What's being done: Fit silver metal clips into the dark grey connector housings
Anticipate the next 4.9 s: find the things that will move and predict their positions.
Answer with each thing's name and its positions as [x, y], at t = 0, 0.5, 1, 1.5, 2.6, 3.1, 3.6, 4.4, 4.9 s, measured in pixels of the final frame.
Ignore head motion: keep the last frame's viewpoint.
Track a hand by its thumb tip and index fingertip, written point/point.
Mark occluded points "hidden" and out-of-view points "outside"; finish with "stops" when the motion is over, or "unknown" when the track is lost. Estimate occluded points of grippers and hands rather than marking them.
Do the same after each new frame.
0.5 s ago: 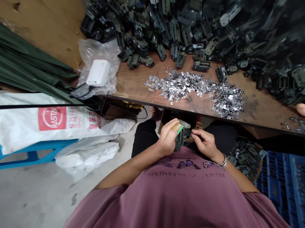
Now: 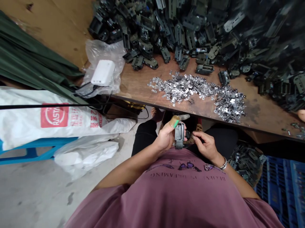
dark grey connector housing: [224, 78] [224, 78] [225, 77] [190, 130] [183, 126] [182, 127] [180, 124] [180, 125] [181, 128]
left hand: [178, 120]/[183, 123] [180, 124]/[178, 131] [193, 125]/[189, 129] [191, 129]/[189, 133] [192, 134]/[187, 123] [192, 135]/[184, 125] [189, 132]/[183, 123] [188, 133]/[182, 123] [187, 135]/[186, 126]
right hand: [194, 137]/[192, 135] [220, 108]/[220, 103] [229, 79]/[232, 72] [205, 106]/[204, 111] [197, 124]/[194, 126] [197, 129]/[194, 127] [196, 127]/[195, 121] [200, 126]/[196, 118] [194, 129]/[188, 123]

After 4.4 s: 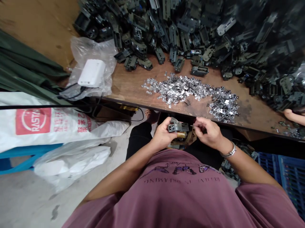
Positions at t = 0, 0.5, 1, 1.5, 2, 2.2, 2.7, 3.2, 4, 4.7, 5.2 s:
dark grey connector housing: [177, 127] [178, 131] [175, 129] [176, 132] [172, 125] [168, 128] [173, 131] [177, 131] [179, 129] [176, 128] [175, 128]
left hand: [186, 135]/[179, 126] [184, 137]/[183, 128] [183, 136]/[175, 127] [180, 143]/[177, 128] [176, 125]/[180, 119] [171, 126]/[175, 121] [178, 126]/[180, 124] [184, 125]/[182, 124] [185, 129]/[185, 120] [182, 131]/[178, 127] [181, 132]/[177, 127]
right hand: [196, 127]/[193, 120] [191, 130]/[185, 126] [194, 130]/[193, 122] [186, 129]/[183, 121] [190, 102]/[187, 100] [195, 104]/[193, 105] [193, 101]/[189, 101] [193, 102]/[186, 101] [185, 122]/[186, 121] [184, 126]/[179, 128] [183, 126]/[179, 128]

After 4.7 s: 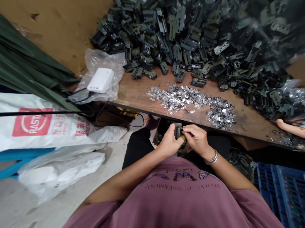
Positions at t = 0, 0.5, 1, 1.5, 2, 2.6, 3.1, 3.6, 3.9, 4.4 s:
dark grey connector housing: [178, 132] [177, 132] [178, 133] [177, 133] [178, 134] [179, 140] [180, 136] stops
left hand: [183, 137]/[179, 132] [181, 137]/[178, 132] [181, 138]/[177, 134] [181, 138]/[177, 134] [180, 139]/[177, 135] [182, 141]/[182, 133] [186, 142]/[181, 135] [186, 144]/[178, 138] [184, 147]/[180, 139] [179, 144]/[177, 138]
right hand: [185, 131]/[180, 133] [184, 132]/[180, 133] [185, 134]/[180, 134] [185, 133]/[180, 134] [185, 135]/[180, 135] [187, 134]/[187, 132] [186, 137]/[185, 135] [185, 138]/[184, 136] [184, 139]/[182, 137] [184, 139]/[179, 137]

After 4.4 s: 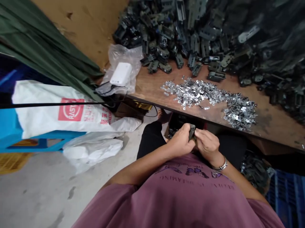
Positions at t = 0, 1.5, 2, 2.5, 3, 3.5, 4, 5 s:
dark grey connector housing: [192, 132] [185, 139] [186, 135] [190, 138] hidden hidden hidden hidden
dark grey connector housing: [216, 76] [216, 76] [216, 76] [216, 76] [216, 76] [214, 90] [195, 122] [200, 119]
left hand: [191, 140]/[191, 134] [185, 127]/[188, 133] [193, 134]/[190, 122] [193, 135]/[187, 139] [192, 126]/[188, 125] [195, 120]/[192, 122] [203, 126]/[198, 125] [207, 127]/[202, 119]
right hand: [197, 135]/[192, 133] [197, 138]/[194, 135] [196, 139]/[193, 136] [200, 135]/[197, 133] [220, 82]/[224, 71] [219, 95]/[223, 84] [225, 110]/[224, 109] [211, 122]/[210, 124]

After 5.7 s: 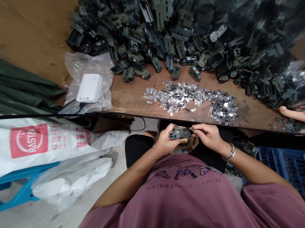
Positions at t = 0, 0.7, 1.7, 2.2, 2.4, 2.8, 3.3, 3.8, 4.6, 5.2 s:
dark grey connector housing: [180, 134] [182, 136] [180, 126] [170, 130] [163, 129] [158, 138] hidden hidden hidden hidden
dark grey connector housing: [195, 73] [195, 73] [195, 73] [195, 73] [195, 73] [195, 73] [195, 74] [181, 128] stops
left hand: [187, 141]/[182, 130] [187, 132]/[185, 128] [185, 133]/[182, 127] [176, 128]/[172, 134] [172, 125]/[171, 127] [168, 125]/[169, 131] [179, 128]/[176, 129] [184, 137]/[184, 130] [188, 132]/[182, 131] [190, 132]/[183, 127]
right hand: [194, 130]/[190, 129] [186, 129]/[182, 125] [185, 127]/[181, 127] [191, 128]/[186, 124] [195, 122]/[193, 121] [202, 91]/[202, 89] [197, 77]/[198, 71] [192, 125]/[192, 129] [209, 109]/[208, 110] [205, 114]/[202, 115]

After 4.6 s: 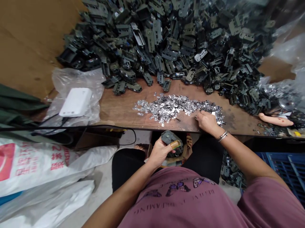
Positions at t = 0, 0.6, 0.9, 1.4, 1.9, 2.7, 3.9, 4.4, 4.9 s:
dark grey connector housing: [172, 141] [172, 139] [176, 136] [173, 143] [174, 144] [174, 150] [169, 151] [163, 147] [169, 144]
silver metal clip: hidden hidden hidden hidden hidden hidden hidden [182, 120] [176, 131]
left hand: [179, 142]/[174, 142] [181, 141]/[175, 137] [186, 142]/[178, 136] [184, 150]/[178, 141] [182, 150]/[176, 142] [180, 157]/[176, 148] [172, 147]/[172, 145] [166, 138]/[165, 138] [174, 142]/[172, 134]
right hand: [199, 119]/[198, 119] [195, 123]/[193, 124] [187, 135]/[185, 136] [188, 144]/[182, 146] [191, 141]/[185, 141] [185, 150]/[180, 148] [175, 143]/[171, 135] [184, 119]/[182, 122] [176, 132]/[178, 131]

